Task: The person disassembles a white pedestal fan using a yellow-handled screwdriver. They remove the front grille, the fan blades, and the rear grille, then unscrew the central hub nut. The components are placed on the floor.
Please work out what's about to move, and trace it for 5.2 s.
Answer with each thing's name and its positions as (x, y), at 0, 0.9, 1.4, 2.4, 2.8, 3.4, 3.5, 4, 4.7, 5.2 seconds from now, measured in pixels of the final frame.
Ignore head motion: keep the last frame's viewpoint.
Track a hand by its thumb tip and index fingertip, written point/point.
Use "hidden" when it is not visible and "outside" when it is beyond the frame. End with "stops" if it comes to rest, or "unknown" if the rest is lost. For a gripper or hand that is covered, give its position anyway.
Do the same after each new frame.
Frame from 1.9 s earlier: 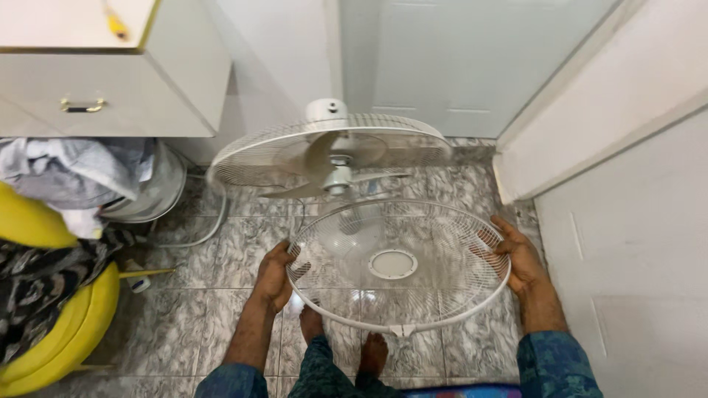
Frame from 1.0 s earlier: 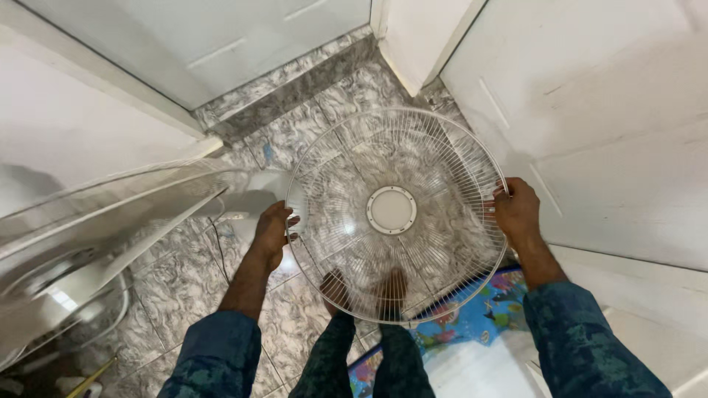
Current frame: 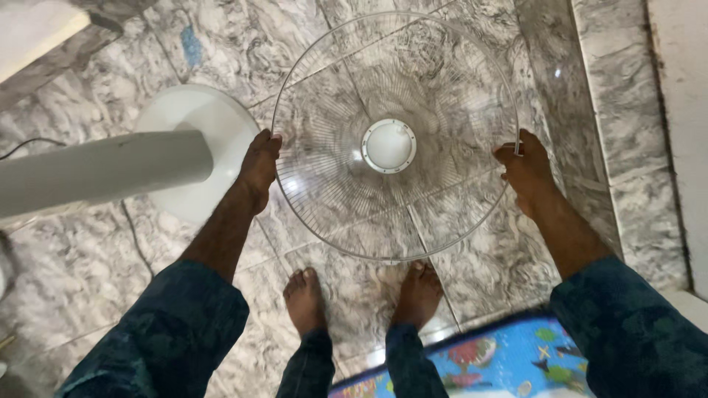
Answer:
white front fan grille: (392, 142) (374, 134) stops
left hand: (278, 139)/(269, 134) (292, 170)/(279, 159) outside/(130, 359) unknown
right hand: (498, 150)/(516, 131) (461, 175)/(499, 140) outside/(274, 333) unknown

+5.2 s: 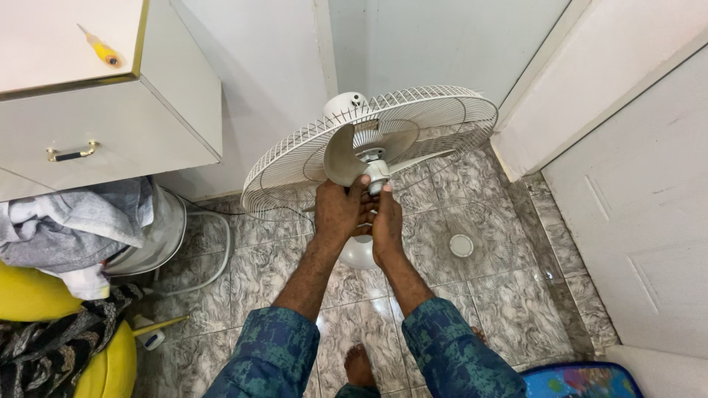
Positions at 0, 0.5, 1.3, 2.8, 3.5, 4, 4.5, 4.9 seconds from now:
three-blade fan propeller: (374, 170) (376, 172) (397, 211) (497, 259) (475, 265) (473, 263) (477, 250) (477, 250)
round blade retaining cap: (377, 187) (381, 191) (425, 231) (510, 260) (481, 264) (476, 261) (478, 251) (478, 251)
left hand: (369, 179)/(361, 185) (370, 179)/(361, 187) (389, 214)/(379, 225) (483, 257)/(480, 263) (461, 266)/(463, 272) (456, 272)/(459, 275) (445, 291)/(441, 286) (435, 281)/(438, 281)
right hand: (382, 184)/(366, 196) (379, 192)/(379, 191) (419, 235)/(428, 222) (497, 274)/(507, 260) (475, 278)/(480, 266) (473, 279)/(479, 263) (471, 300)/(481, 284) (453, 294)/(462, 271)

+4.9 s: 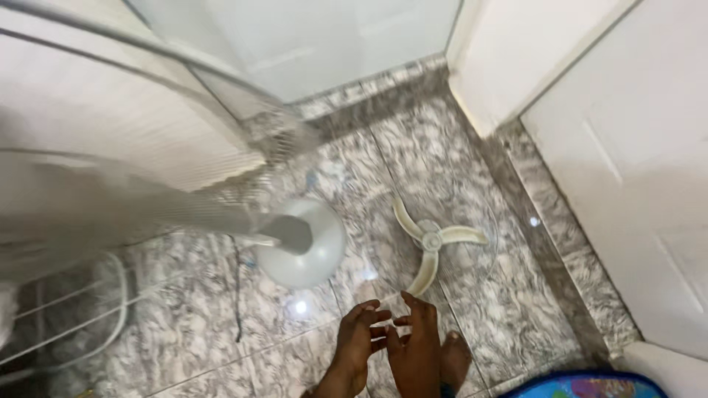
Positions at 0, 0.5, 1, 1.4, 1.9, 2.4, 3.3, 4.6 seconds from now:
plastic grille lock nut: (9, 217) (9, 217) (26, 234) (54, 213) (52, 215) (53, 217) (52, 217) outside
left hand: (370, 310)/(379, 304) (189, 285)/(239, 275) (37, 247)/(131, 226) (79, 209)/(151, 213) (66, 215)/(155, 203) (66, 215)/(158, 206) (81, 208)/(162, 213) (62, 216)/(148, 209)
right hand: (393, 332)/(404, 293) (260, 295)/(278, 271) (104, 215)/(151, 205) (127, 207)/(162, 197) (105, 214)/(162, 199) (107, 218)/(160, 202) (136, 202)/(165, 208) (87, 238)/(110, 211)

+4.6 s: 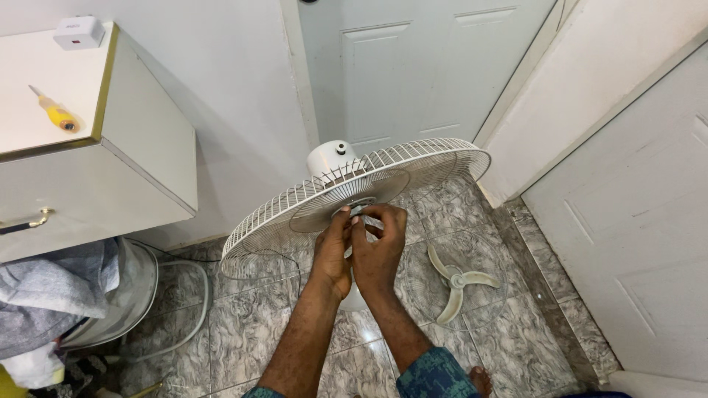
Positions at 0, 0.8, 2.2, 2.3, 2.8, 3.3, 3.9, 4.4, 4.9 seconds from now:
left hand: (345, 211)/(359, 216) (343, 211)/(355, 217) (341, 224)/(349, 220) (346, 227)/(350, 223) (339, 217)/(350, 218) (336, 221)/(347, 218) (342, 217)/(352, 218) (338, 217)/(352, 216) (339, 221)/(345, 221)
right hand: (357, 221)/(366, 211) (371, 219)/(366, 211) (368, 214)/(370, 206) (364, 212)/(369, 208) (371, 212)/(372, 208) (350, 218)/(365, 210) (362, 215)/(360, 218) (346, 221)/(360, 215) (362, 217)/(360, 219)

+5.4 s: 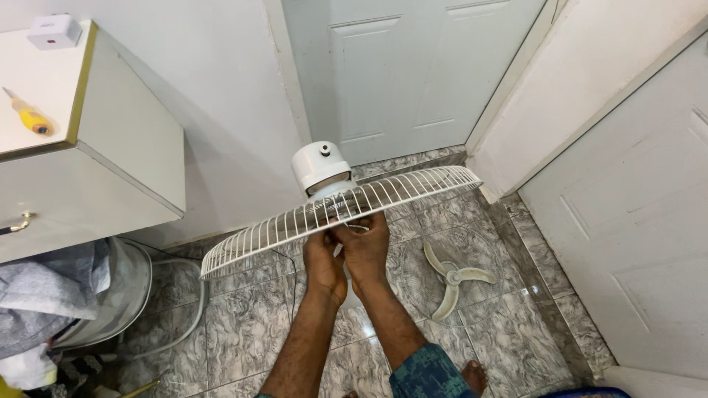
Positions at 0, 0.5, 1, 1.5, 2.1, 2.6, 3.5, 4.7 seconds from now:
white rear fan grille: (342, 211) (343, 207) (341, 206) (342, 206) (341, 209) (341, 208) (336, 227) (478, 287)
plastic grille lock nut: (346, 221) (351, 217) (349, 215) (361, 226) (450, 226) hidden hidden hidden
left hand: (321, 219)/(334, 215) (329, 220)/(342, 221) (325, 218)/(338, 214) (326, 218)/(339, 215) (324, 217)/(338, 215) (323, 219)/(337, 216) (255, 290)/(244, 284) (393, 344)/(379, 335)
right hand: (332, 220)/(351, 208) (355, 222)/(361, 219) (335, 217)/(356, 210) (348, 233)/(369, 215) (446, 221)/(457, 210) (461, 185)/(452, 192) (466, 193)/(463, 210) (581, 277)/(581, 285)

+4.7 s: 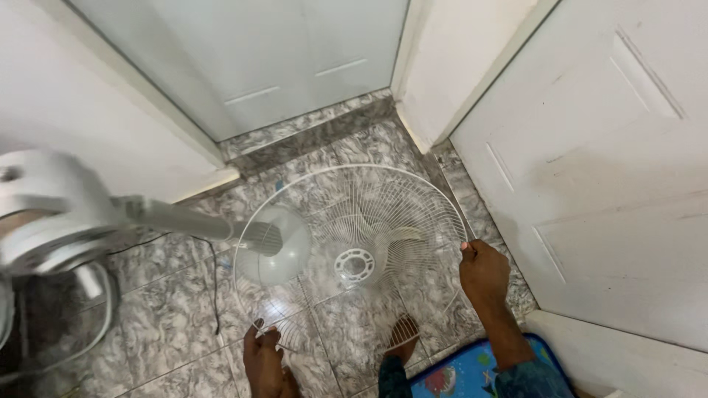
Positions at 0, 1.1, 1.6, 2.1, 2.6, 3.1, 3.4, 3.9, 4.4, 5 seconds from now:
white rear fan grille: (354, 263) (381, 254) (380, 239) stops
yellow-handled screwdriver: outside outside outside outside outside outside outside (91, 332) (165, 307) (166, 298)
left hand: (272, 332)/(261, 322) (334, 267)/(320, 267) (334, 279)/(327, 277) (281, 314)/(289, 310) (104, 340)/(123, 325) outside outside (69, 325)/(119, 319) (89, 256)/(148, 258) (79, 257)/(149, 253)
right hand: (464, 241)/(467, 249) (439, 270)/(442, 276) (404, 269)/(417, 252) (344, 283)/(343, 263) (68, 363)/(55, 338) outside outside (30, 357)/(47, 326) (133, 331)/(140, 304) (139, 324)/(146, 298)

